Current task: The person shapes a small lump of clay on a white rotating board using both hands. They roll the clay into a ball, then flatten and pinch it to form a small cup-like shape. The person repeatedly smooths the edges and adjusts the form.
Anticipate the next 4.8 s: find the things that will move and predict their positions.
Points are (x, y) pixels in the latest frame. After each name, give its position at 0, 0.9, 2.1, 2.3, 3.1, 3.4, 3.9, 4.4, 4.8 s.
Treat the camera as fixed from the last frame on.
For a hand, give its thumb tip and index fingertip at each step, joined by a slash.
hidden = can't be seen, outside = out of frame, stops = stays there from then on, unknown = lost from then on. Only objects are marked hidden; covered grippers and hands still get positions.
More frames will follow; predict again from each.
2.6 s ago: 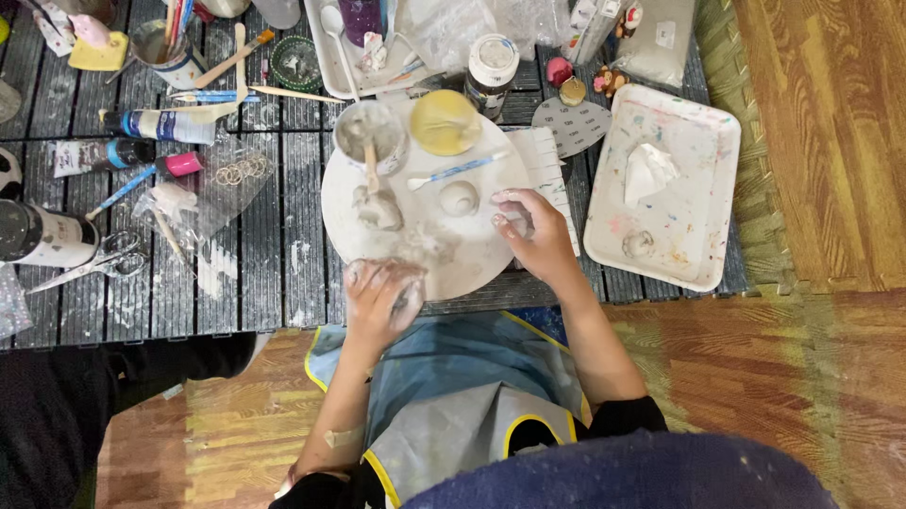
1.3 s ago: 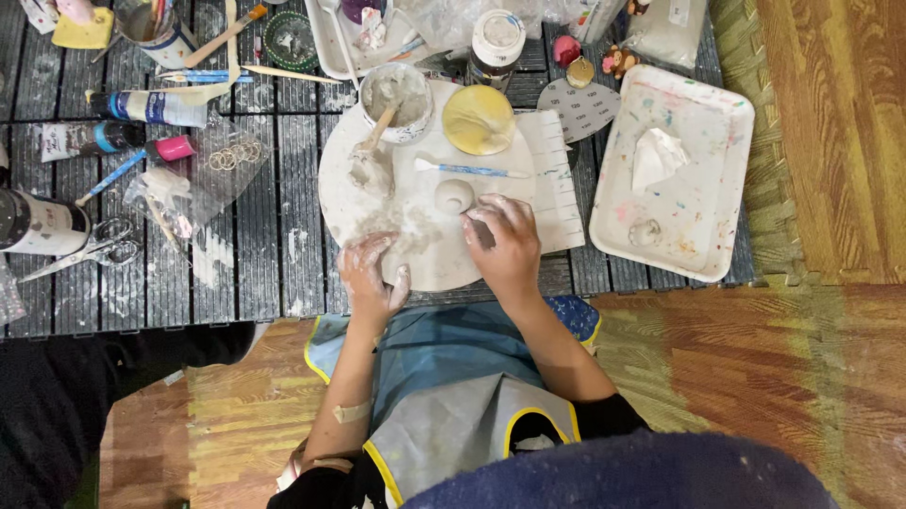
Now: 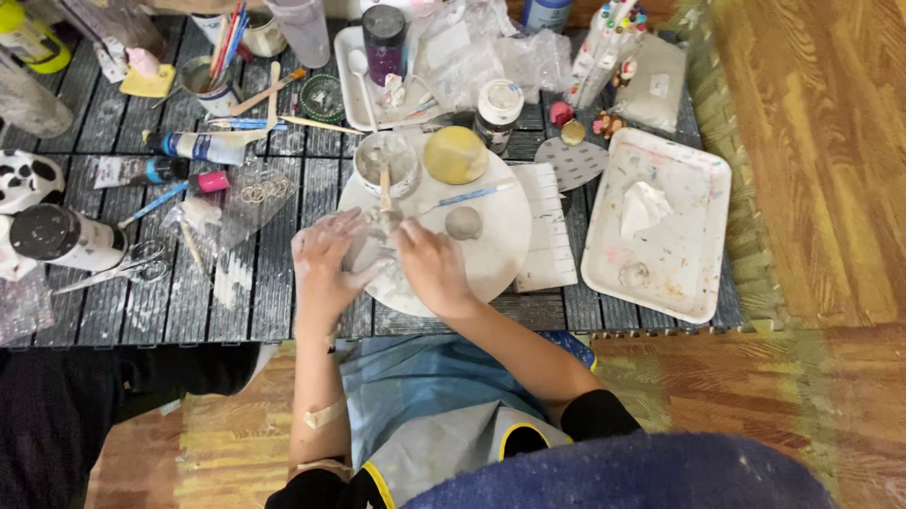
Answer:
left hand: (389, 263)/(368, 225) (388, 255)/(366, 219) (391, 276)/(382, 260) (389, 278)/(373, 258) (382, 285)/(378, 268) stops
right hand: (406, 244)/(398, 229) (407, 248)/(404, 231) (452, 240)/(457, 205) (452, 240)/(456, 201) (453, 243)/(457, 209) (452, 241)/(455, 212) (450, 244)/(450, 214) (447, 249)/(451, 211) (454, 244)/(455, 212)

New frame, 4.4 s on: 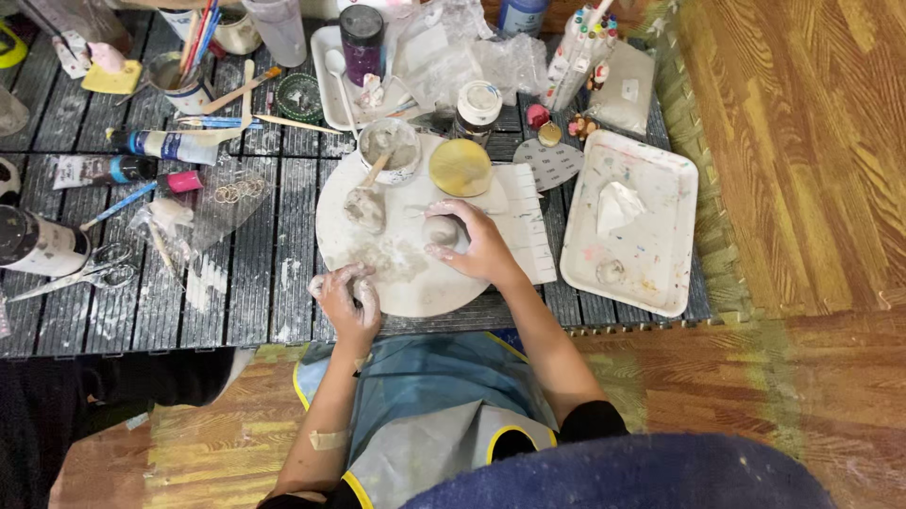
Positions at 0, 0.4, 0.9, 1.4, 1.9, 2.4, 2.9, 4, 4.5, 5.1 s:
blue sculpting tool: (423, 209) (423, 209) (423, 209) (423, 209) (458, 219) (470, 221) (468, 222) (469, 219) (473, 207) (473, 207)
left hand: (366, 281)/(363, 269) (368, 282)/(365, 271) (367, 283)/(357, 272) (366, 285)/(355, 271) (368, 288)/(356, 270) (369, 286)/(358, 270) (371, 285)/(360, 268) (375, 286)/(364, 273) (442, 266)/(426, 227) (446, 276)/(431, 231)
right hand: (430, 249)/(434, 212) (437, 244)/(437, 213) (437, 246)/(437, 215) (443, 241)/(436, 211) (449, 229)/(446, 209) (469, 219)/(466, 209) (465, 234)/(453, 222) (476, 223)/(478, 219) (448, 249)/(452, 230) (448, 242)/(452, 230)

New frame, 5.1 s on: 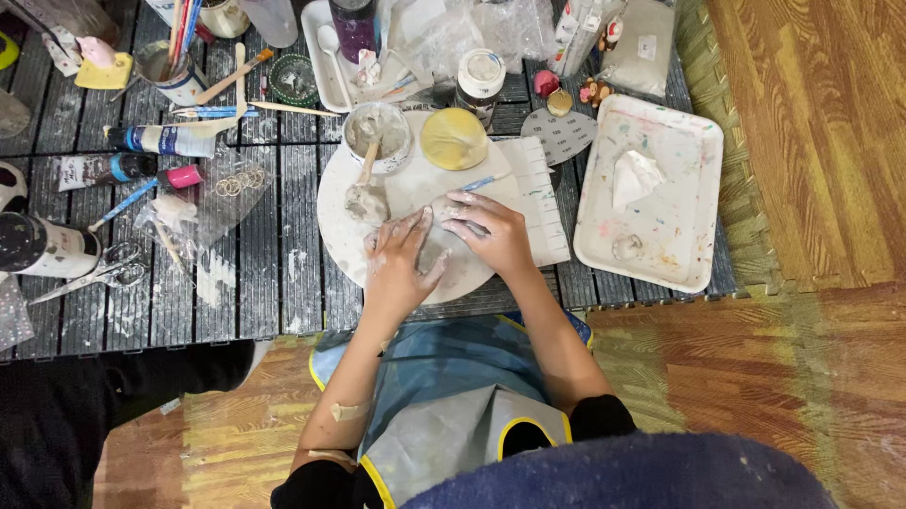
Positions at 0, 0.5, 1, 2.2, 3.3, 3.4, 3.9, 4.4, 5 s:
left hand: (448, 259)/(429, 213) (452, 259)/(435, 210) (447, 262)/(425, 208) (441, 261)/(425, 218) (448, 271)/(437, 227) (452, 272)/(447, 226) (448, 270)/(431, 226) (453, 277)/(436, 227) (465, 281)/(442, 225)
right hand: (448, 224)/(451, 211) (451, 222)/(450, 192) (444, 217)/(442, 187) (464, 194)/(458, 173) (461, 214)/(457, 185) (471, 204)/(460, 182) (475, 204)/(459, 190) (471, 206)/(459, 190) (467, 209)/(455, 194)

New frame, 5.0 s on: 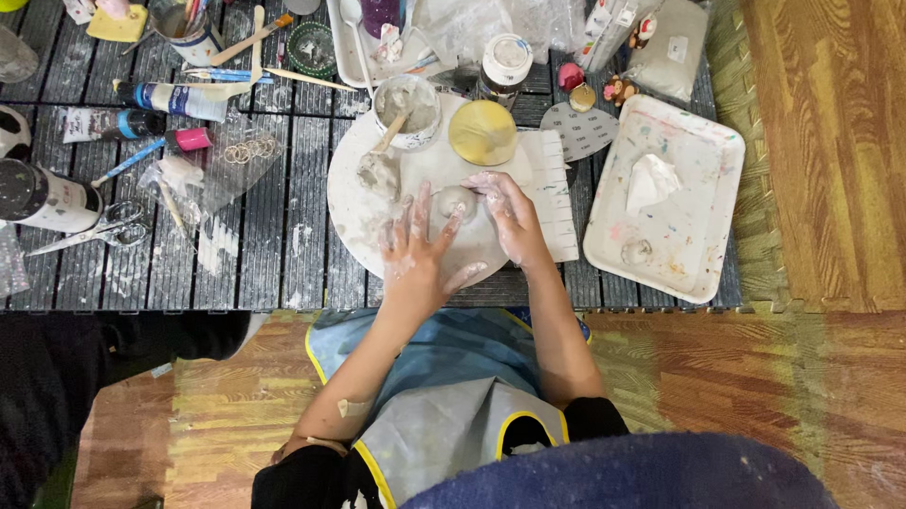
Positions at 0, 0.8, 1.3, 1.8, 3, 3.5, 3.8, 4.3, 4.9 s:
blue sculpting tool: (474, 184) (474, 184) (474, 184) (474, 184) (474, 184) (474, 184) (475, 174) (466, 168) (466, 168)
left hand: (478, 270)/(461, 211) (473, 263)/(454, 209) (480, 265)/(459, 203) (483, 274)/(458, 212) (453, 264)/(443, 220) (475, 276)/(445, 207) (418, 262)/(392, 223) (398, 258)/(390, 240) (383, 254)/(372, 234)
right hand: (487, 197)/(476, 181) (485, 200)/(477, 179) (484, 201)/(475, 182) (484, 199)/(476, 181) (473, 213)/(472, 180) (470, 214)/(473, 178) (515, 169)/(513, 158) (471, 210)/(473, 183) (463, 211)/(461, 185)

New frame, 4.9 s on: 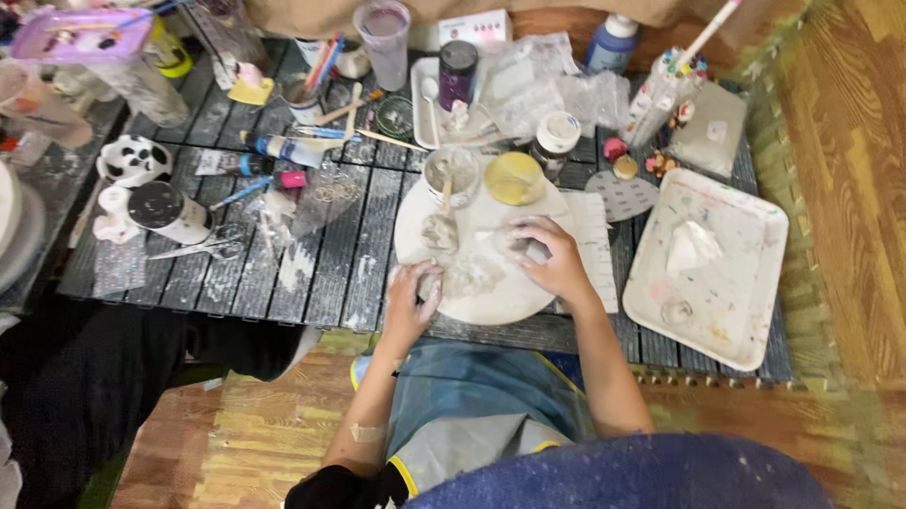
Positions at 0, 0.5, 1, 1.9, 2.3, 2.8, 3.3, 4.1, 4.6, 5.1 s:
left hand: (439, 285)/(433, 266) (439, 283)/(433, 264) (452, 262)/(428, 223) (453, 257)/(441, 217) (444, 256)/(440, 215) (445, 252)/(441, 216) (519, 280)/(492, 221) (512, 275)/(470, 214) (515, 289)/(481, 214) (510, 281)/(475, 215)
right hand: (513, 255)/(514, 231) (509, 251)/(510, 224) (559, 241)/(575, 218) (463, 263)/(456, 243) (457, 256)/(454, 242) (509, 264)/(524, 233) (524, 262)/(533, 229) (516, 266)/(539, 217) (527, 267)/(549, 224) (543, 259)/(557, 224)

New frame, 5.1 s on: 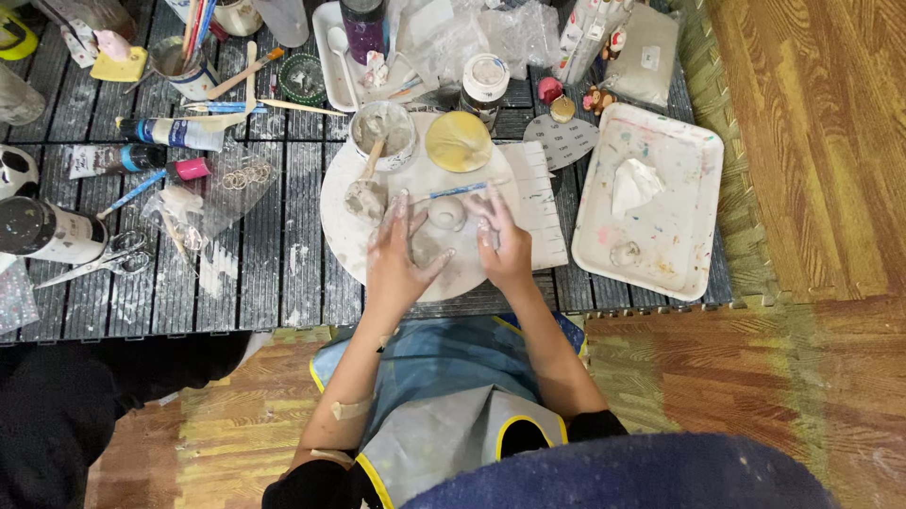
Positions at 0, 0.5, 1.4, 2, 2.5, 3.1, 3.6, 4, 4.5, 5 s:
blue sculpting tool: (457, 191) (457, 191) (457, 191) (457, 191) (457, 191) (458, 214) stops
left hand: (453, 253)/(401, 189) (367, 241)/(340, 217) (376, 239)/(344, 201) (368, 236)/(338, 198) (357, 252)/(344, 223) (436, 242)/(433, 228) (425, 233)/(421, 218) stops
right hand: (483, 224)/(493, 183) (455, 222)/(449, 192) (387, 210)/(380, 192) (462, 212)/(459, 202) (477, 214)/(480, 208) (497, 210)/(495, 203) (471, 199)/(478, 191) (477, 199)/(479, 182) (472, 199)/(478, 190) (475, 199)/(487, 195)

